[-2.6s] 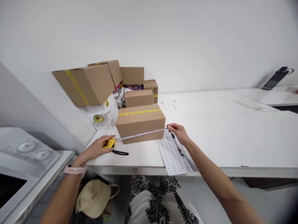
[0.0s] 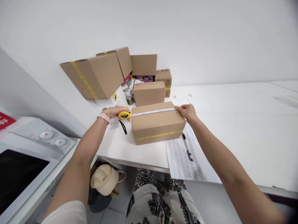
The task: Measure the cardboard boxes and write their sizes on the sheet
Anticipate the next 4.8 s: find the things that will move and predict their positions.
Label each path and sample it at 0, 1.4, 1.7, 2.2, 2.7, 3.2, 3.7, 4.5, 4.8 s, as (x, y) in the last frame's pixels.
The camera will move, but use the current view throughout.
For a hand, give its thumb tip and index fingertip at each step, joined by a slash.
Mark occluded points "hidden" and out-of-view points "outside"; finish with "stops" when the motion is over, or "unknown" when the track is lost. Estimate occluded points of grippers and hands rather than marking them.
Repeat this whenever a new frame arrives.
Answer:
yellow tape measure: (124, 116) (194, 181) (193, 182) (158, 160) (134, 149) (122, 154) (171, 195) (175, 202) (177, 202)
long cardboard box with yellow tape: (157, 123) (156, 123) (156, 123) (156, 123) (157, 122) (158, 133) (155, 133) stops
left hand: (132, 112)/(130, 118) (196, 166)/(188, 153) (196, 168)/(189, 157) (163, 153)/(162, 148) (134, 141)/(136, 139) (123, 139)/(131, 140) (169, 172)/(175, 175) (175, 189)/(176, 168) (179, 191)/(180, 171)
right hand: (174, 107)/(179, 112) (154, 104)/(159, 103) (156, 104)/(160, 104) (181, 75)/(181, 81) (183, 128)/(185, 131) (180, 122)/(181, 119) (160, 106)/(156, 104) (159, 112)/(155, 112) (159, 112)/(155, 113)

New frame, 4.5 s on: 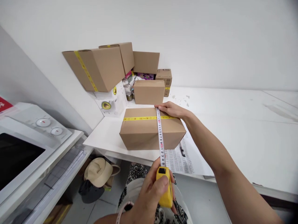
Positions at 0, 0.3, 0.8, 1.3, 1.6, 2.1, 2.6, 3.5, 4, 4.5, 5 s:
yellow tape measure: (164, 187) (166, 187) (166, 187) (166, 174) (169, 164) (161, 136) (158, 131) stops
long cardboard box with yellow tape: (152, 128) (152, 128) (152, 128) (152, 128) (152, 128) (142, 114) (140, 110) stops
black and clear pen: (182, 150) (182, 150) (182, 150) (182, 150) (182, 150) (183, 141) (206, 126) (207, 132) (205, 129) (204, 131) (203, 131)
left hand: (166, 174)/(169, 158) (169, 176)/(172, 161) (167, 176)/(171, 161) (177, 191)/(159, 146) (177, 174)/(168, 141) (162, 137)/(164, 129) (184, 143)/(185, 132) stops
right hand: (157, 108)/(153, 108) (157, 108)/(153, 109) (156, 109)/(153, 109) (184, 124)/(182, 117) (193, 135)/(191, 134) (183, 142)/(180, 137) (203, 123)/(203, 129) (188, 129)/(193, 134) (190, 130)/(194, 134) (189, 133)/(194, 136) (189, 133)/(193, 136)

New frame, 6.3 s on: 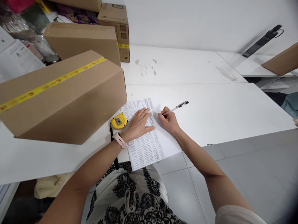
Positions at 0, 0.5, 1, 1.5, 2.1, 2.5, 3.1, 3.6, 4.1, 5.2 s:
yellow tape measure: (119, 121) (119, 121) (119, 121) (119, 121) (119, 121) (119, 121) (119, 121) (122, 121) (120, 147) (40, 167)
black and clear pen: (173, 110) (174, 109) (174, 109) (174, 109) (174, 109) (174, 109) (165, 119) (164, 138) stops
right hand: (158, 115)/(162, 116) (159, 114)/(163, 116) (159, 114)/(163, 117) (159, 114)/(163, 116) (159, 114)/(164, 116) (160, 114)/(164, 116) (165, 111)/(158, 110) (167, 109)/(163, 103) (130, 143)/(126, 139) (137, 89)/(140, 85)

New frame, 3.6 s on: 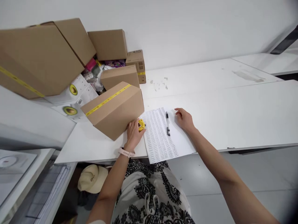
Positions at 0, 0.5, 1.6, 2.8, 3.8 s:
yellow tape measure: (141, 125) (140, 140) (95, 149) (84, 140) (81, 148)
long cardboard box with yellow tape: (115, 110) (115, 110) (115, 110) (125, 133) (132, 129)
left hand: (144, 129)/(140, 119) (144, 148)/(136, 126) (98, 151)/(96, 138) (83, 136)/(93, 135) (81, 144)/(94, 141)
right hand: (179, 115)/(175, 110) (146, 133)/(144, 133) (151, 100)/(154, 97) (149, 104)/(155, 105) (149, 108)/(153, 105)

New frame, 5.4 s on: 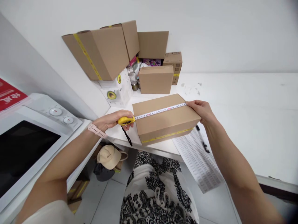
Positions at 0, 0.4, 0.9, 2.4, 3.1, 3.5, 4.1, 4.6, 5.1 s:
yellow tape measure: (126, 121) (134, 130) (179, 138) (173, 146) (135, 138) (120, 118) (165, 125) (166, 123) (167, 127)
long cardboard box with yellow tape: (165, 119) (159, 113) (159, 113) (159, 113) (160, 113) (157, 110) stops
left hand: (135, 116)/(134, 121) (147, 124)/(149, 123) (181, 123)/(178, 127) (174, 134)/(175, 133) (135, 132)/(135, 128) (118, 108)/(123, 106) (166, 112)/(171, 117) (167, 110)/(172, 114) (167, 113)/(172, 117)
right hand: (184, 103)/(189, 107) (182, 82)/(184, 85) unknown

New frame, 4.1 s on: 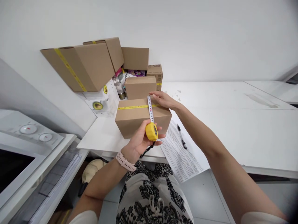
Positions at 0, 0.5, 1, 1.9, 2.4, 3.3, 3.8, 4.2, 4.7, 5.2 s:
yellow tape measure: (152, 131) (153, 130) (154, 133) (153, 131) (176, 152) (165, 121) (168, 124) (168, 124) (165, 124) (163, 124)
black and clear pen: (182, 137) (182, 137) (182, 137) (182, 137) (182, 135) (195, 134) (198, 127) (199, 133) (200, 130) (199, 131)
printed paper sheet: (183, 150) (183, 150) (183, 150) (183, 150) (181, 151) (177, 146) stops
left hand: (151, 120)/(157, 124) (152, 118)/(157, 121) (153, 121)/(157, 123) (154, 119)/(155, 123) (181, 158)/(179, 148) (169, 121)/(166, 117) (171, 127)/(170, 122) (171, 128)/(170, 120) (176, 132)/(177, 119) (178, 136)/(179, 128)
right hand: (152, 95)/(148, 94) (150, 99)/(145, 99) (149, 98)/(145, 99) (150, 98)/(148, 99) (180, 136)/(182, 132) (193, 137)/(192, 130) (198, 122)/(188, 122) (187, 126)/(185, 127) (183, 130)/(189, 134) (184, 132)/(189, 135)

